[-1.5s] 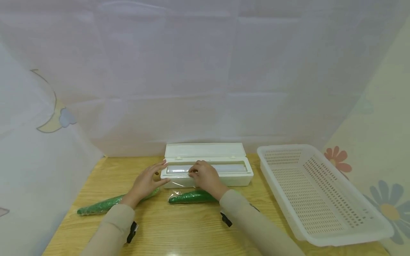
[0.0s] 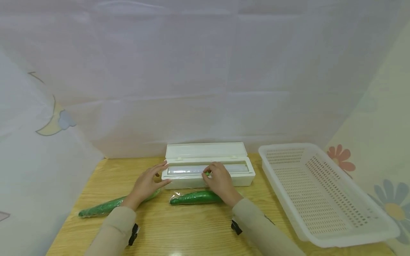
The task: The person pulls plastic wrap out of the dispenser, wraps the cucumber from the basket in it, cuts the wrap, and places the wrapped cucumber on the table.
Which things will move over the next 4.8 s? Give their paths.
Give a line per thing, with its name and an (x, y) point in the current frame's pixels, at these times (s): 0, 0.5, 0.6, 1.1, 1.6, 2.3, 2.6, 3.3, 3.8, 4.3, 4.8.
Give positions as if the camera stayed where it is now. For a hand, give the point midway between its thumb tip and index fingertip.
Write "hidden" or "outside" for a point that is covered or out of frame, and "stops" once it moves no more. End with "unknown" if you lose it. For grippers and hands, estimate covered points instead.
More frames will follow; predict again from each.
small green slide cutter: (209, 175) (211, 175) (212, 175) (214, 174) (217, 174) (233, 175) (234, 175) (236, 175) (243, 174) (248, 174) (251, 175)
right hand: (207, 175) (209, 175) (209, 176) (212, 175) (217, 175) (231, 174) (233, 174) (235, 175) (243, 174) (247, 174) (250, 174)

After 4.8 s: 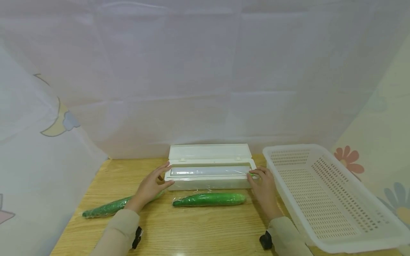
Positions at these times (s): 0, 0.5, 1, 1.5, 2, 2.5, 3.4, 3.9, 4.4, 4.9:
left hand: (177, 175) (176, 175) (177, 181) (177, 202) (175, 209) (182, 193) (188, 202) (186, 200) stops
right hand: (254, 176) (257, 176) (254, 181) (258, 196) (258, 205) (250, 191) (242, 197) stops

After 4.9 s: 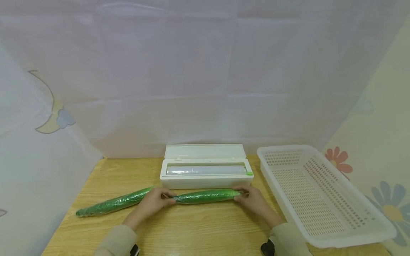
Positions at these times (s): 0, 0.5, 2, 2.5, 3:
green cucumber: (206, 196) (207, 198) (155, 207) (133, 214) (122, 218)
clear plastic wrap sheet: (206, 196) (207, 198) (155, 207) (133, 214) (122, 218)
left hand: (180, 201) (180, 201) (126, 213) (102, 221) (88, 230)
right hand: (238, 195) (237, 194) (190, 199) (172, 205) (162, 206)

